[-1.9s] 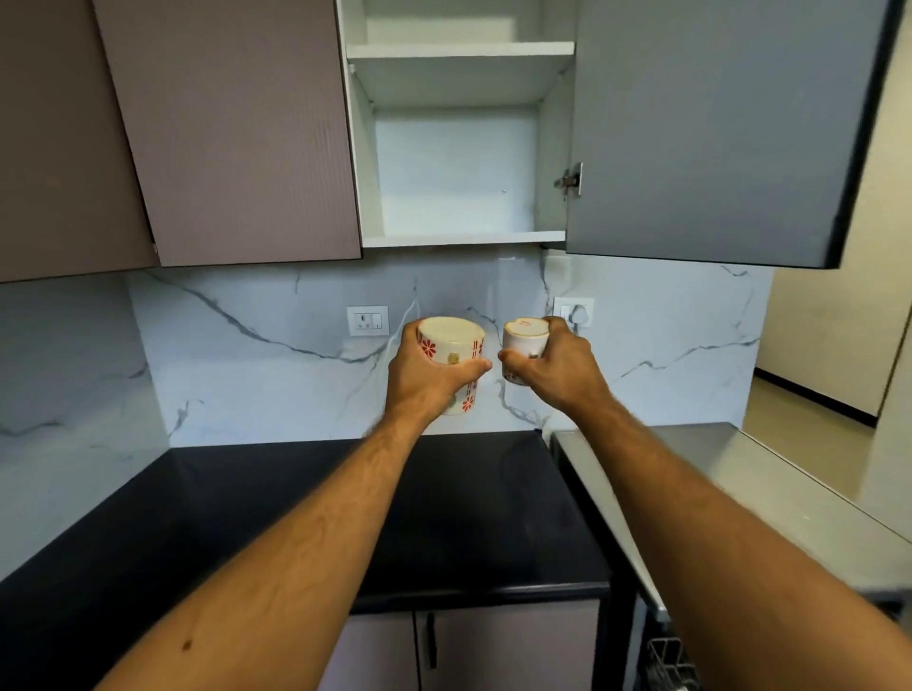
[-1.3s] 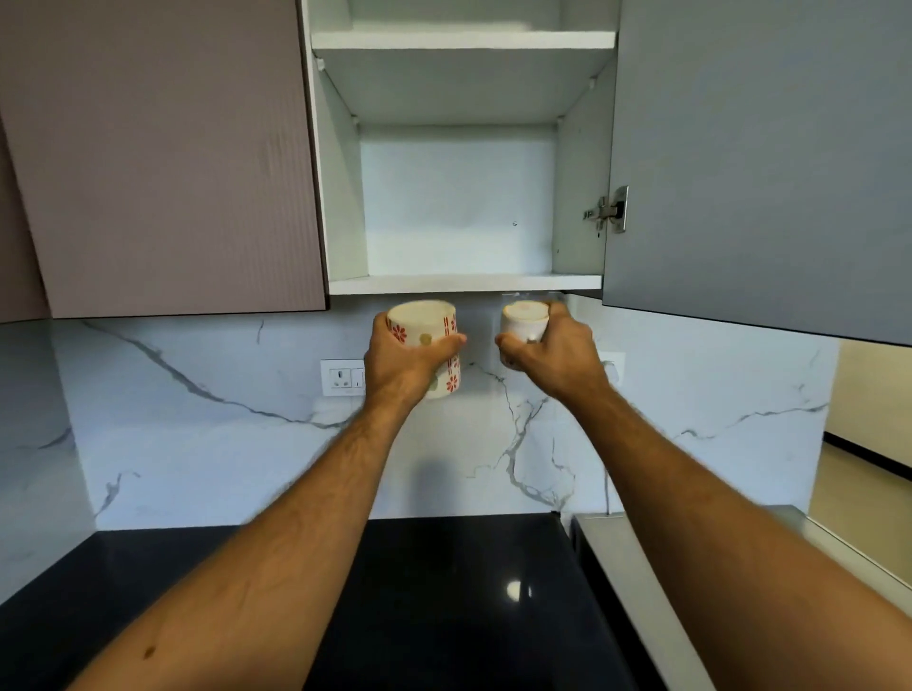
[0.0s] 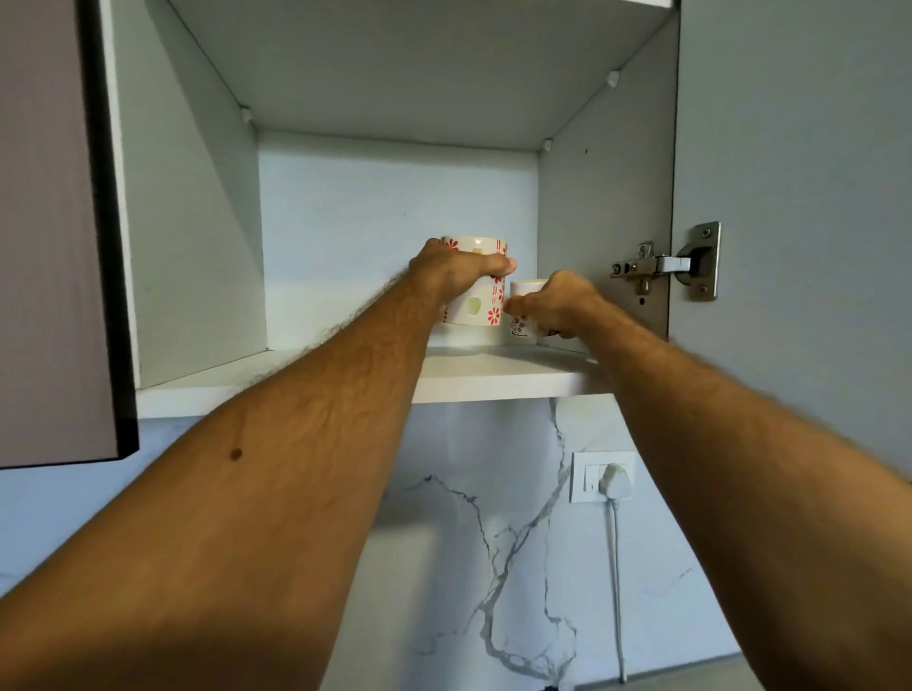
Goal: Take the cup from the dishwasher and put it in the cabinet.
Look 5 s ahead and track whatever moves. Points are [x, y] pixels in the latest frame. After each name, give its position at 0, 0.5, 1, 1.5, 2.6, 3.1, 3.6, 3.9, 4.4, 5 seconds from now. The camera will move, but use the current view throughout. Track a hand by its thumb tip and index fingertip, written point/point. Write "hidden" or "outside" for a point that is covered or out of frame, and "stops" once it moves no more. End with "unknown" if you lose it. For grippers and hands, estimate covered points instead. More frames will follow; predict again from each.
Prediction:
large cream mug with red flowers: [475, 282] [488, 296] [498, 311] [507, 316] [522, 305] stops
small white cup with dark floral print: [529, 308] [533, 320] [536, 326] stops
left hand: [520, 266]/[484, 270] [528, 289]/[481, 288] [532, 296]/[487, 304] [539, 277]/[498, 306] [492, 317]/[503, 316] [485, 304]/[489, 302] [494, 299]/[500, 308] [464, 328]/[470, 318] [470, 324]/[458, 315] [512, 294]/[491, 304]
right hand: [499, 302]/[530, 302] [507, 314]/[536, 317] [511, 325]/[538, 320] [522, 329]/[537, 328] [524, 315]/[547, 291] [546, 312]/[543, 299] [544, 316]/[545, 295] [551, 318]/[549, 289] [519, 285]/[541, 295] [576, 305]/[588, 327]

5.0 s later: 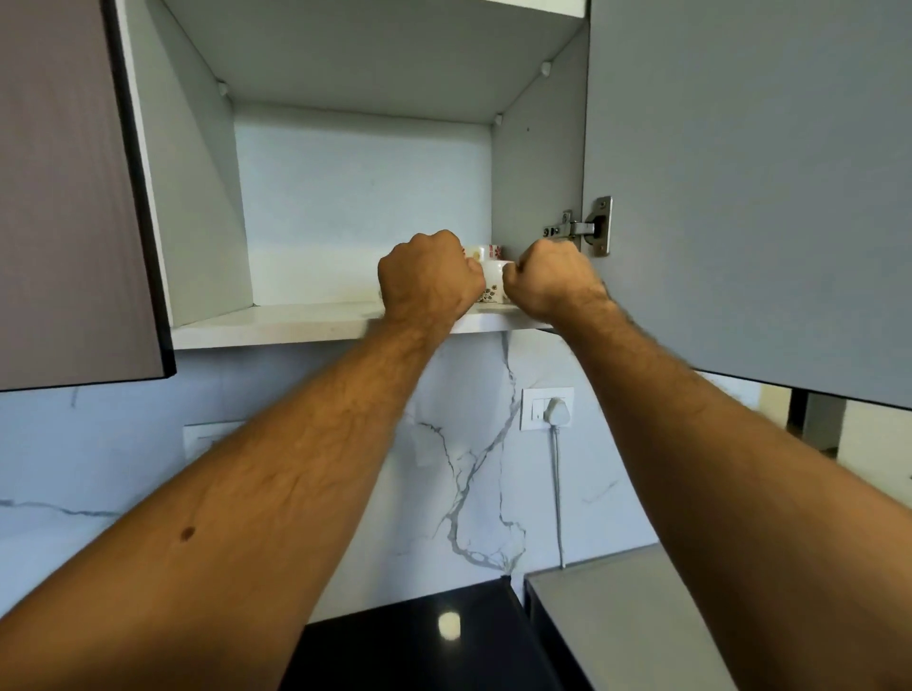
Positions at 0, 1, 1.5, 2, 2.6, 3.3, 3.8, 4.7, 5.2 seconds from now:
left hand: [462, 256]/[447, 264] [786, 678]/[706, 625] outside outside unknown
right hand: [512, 264]/[523, 282] outside outside unknown

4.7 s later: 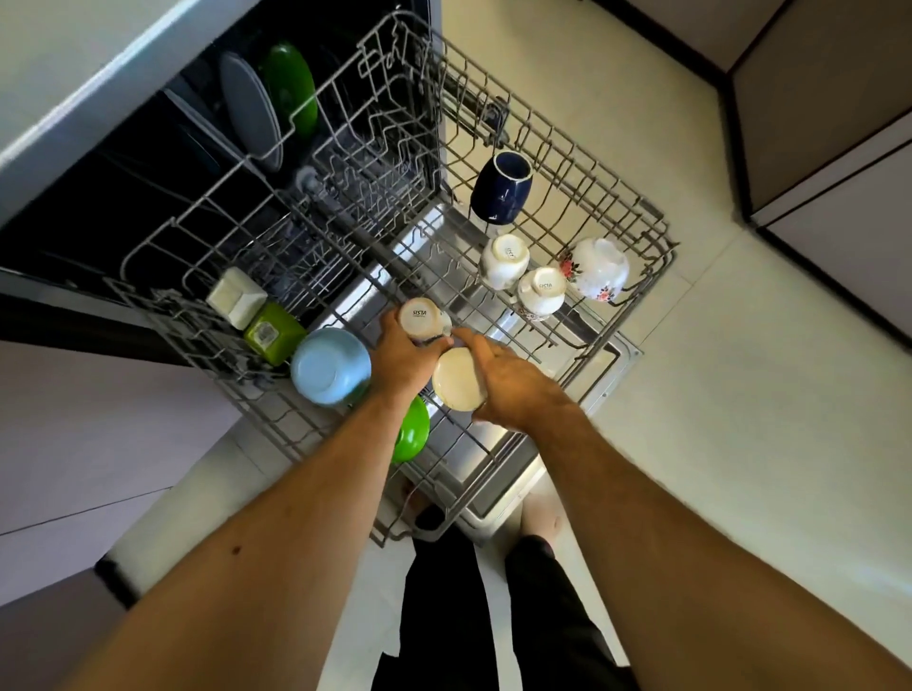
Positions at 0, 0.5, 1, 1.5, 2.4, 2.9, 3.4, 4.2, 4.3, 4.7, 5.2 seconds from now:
small white cup with blue flowers: [422, 321] [421, 319] [407, 321] [280, 293] hidden hidden hidden hidden hidden hidden hidden
large cream mug with black lattice pattern: [460, 378] [465, 380] [487, 339] [477, 266] hidden hidden hidden hidden hidden hidden hidden
left hand: [457, 345]/[407, 312] [443, 326]/[404, 296] [440, 333]/[400, 303] [359, 314]/[282, 262] unknown
right hand: [476, 422]/[459, 326] [474, 413]/[459, 344] [464, 380]/[500, 308] [417, 356]/[489, 201] unknown

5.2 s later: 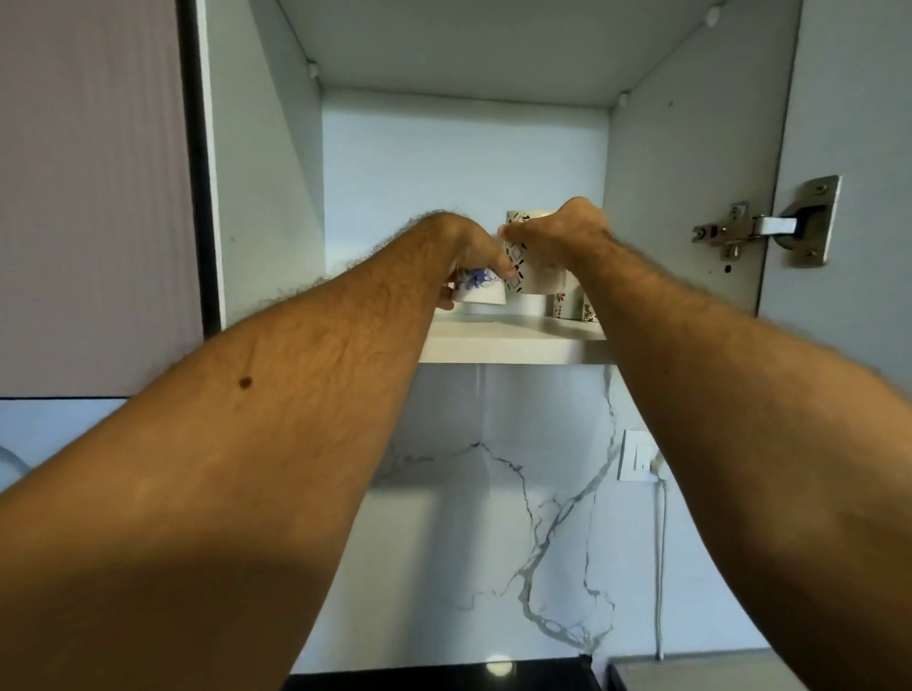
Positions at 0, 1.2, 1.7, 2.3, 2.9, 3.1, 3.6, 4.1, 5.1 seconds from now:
small white cup with blue flowers: [480, 279] [490, 300] [495, 299] [494, 296] [539, 300] [549, 301] [546, 300] [546, 301] [559, 295]
large cream mug with black lattice pattern: [536, 252] [532, 285] [527, 281] [529, 273] stops
left hand: [512, 277]/[483, 280] [522, 294]/[492, 297] [531, 293]/[493, 295] [511, 307]/[488, 293] [496, 297]/[494, 297] [500, 312]/[509, 296] [496, 294]/[498, 298] [494, 289]/[493, 284] [510, 276]/[507, 247]
right hand: [502, 221]/[545, 230] [516, 263]/[533, 252] [541, 255]/[543, 241] [542, 250]/[544, 234] [531, 276]/[533, 272] [541, 271]/[543, 271] [518, 289]/[539, 278] [524, 298]/[538, 276] [593, 277]/[604, 269]

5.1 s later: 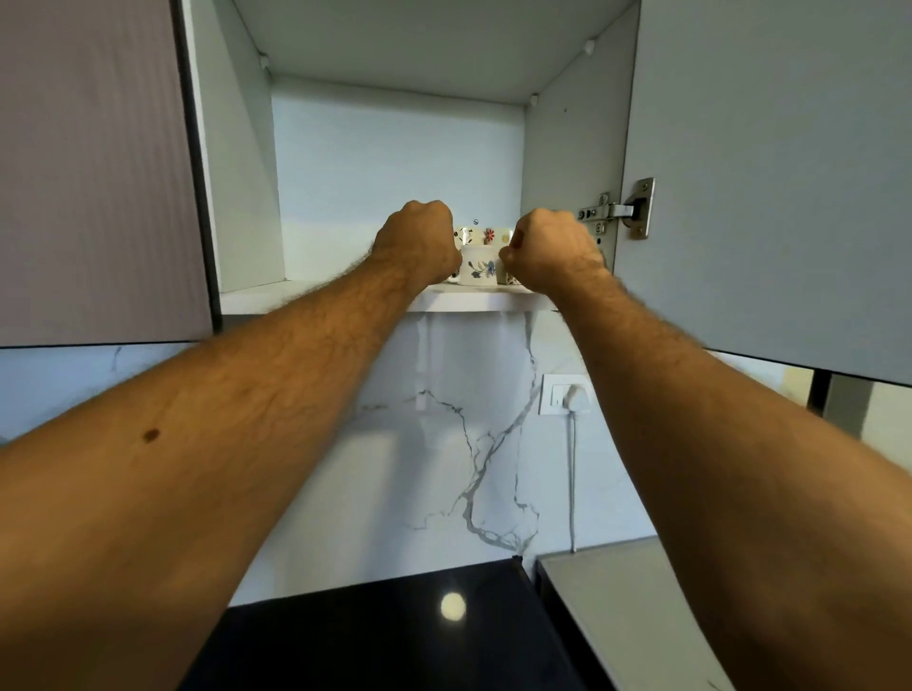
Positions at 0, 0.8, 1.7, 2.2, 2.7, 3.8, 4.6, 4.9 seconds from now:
left hand: [443, 249]/[441, 226] [657, 384]/[624, 328] unknown
right hand: [505, 249]/[514, 243] [754, 386]/[741, 364] unknown

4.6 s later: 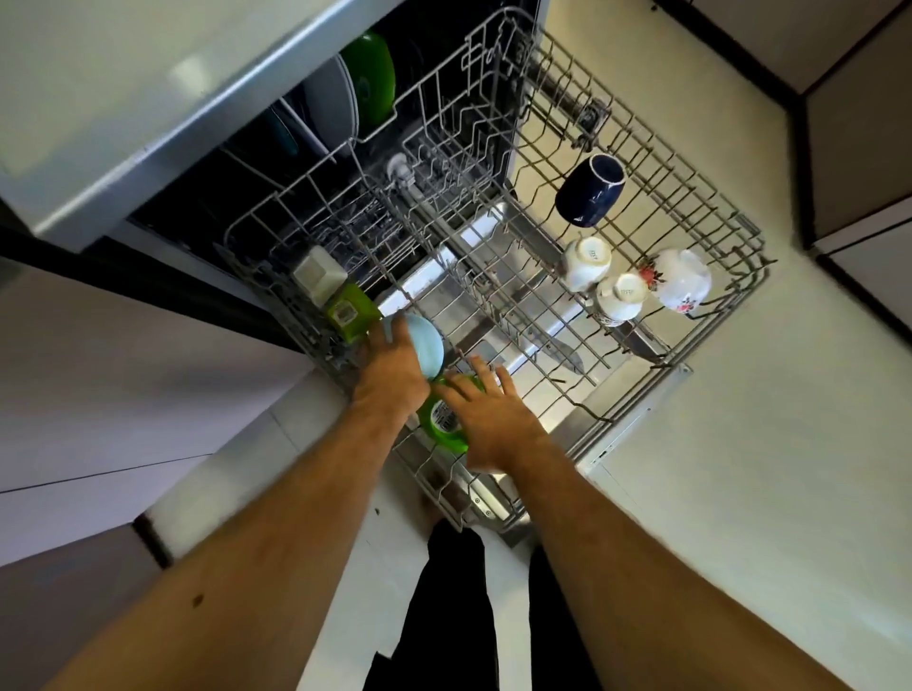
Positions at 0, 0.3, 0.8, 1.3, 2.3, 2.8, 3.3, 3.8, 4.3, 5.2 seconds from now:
light blue bowl: [416, 348] [412, 344] [415, 330] [419, 317] hidden hidden hidden hidden hidden hidden
green bowl with label: [453, 413] [446, 411] [459, 415] [536, 344] hidden hidden hidden hidden hidden hidden
left hand: [415, 391]/[397, 316] [421, 387]/[392, 312] [437, 376]/[398, 297] [457, 372]/[391, 255] unknown
right hand: [465, 454]/[434, 378] [456, 446]/[431, 368] [459, 469]/[454, 368] [496, 402]/[567, 293] unknown

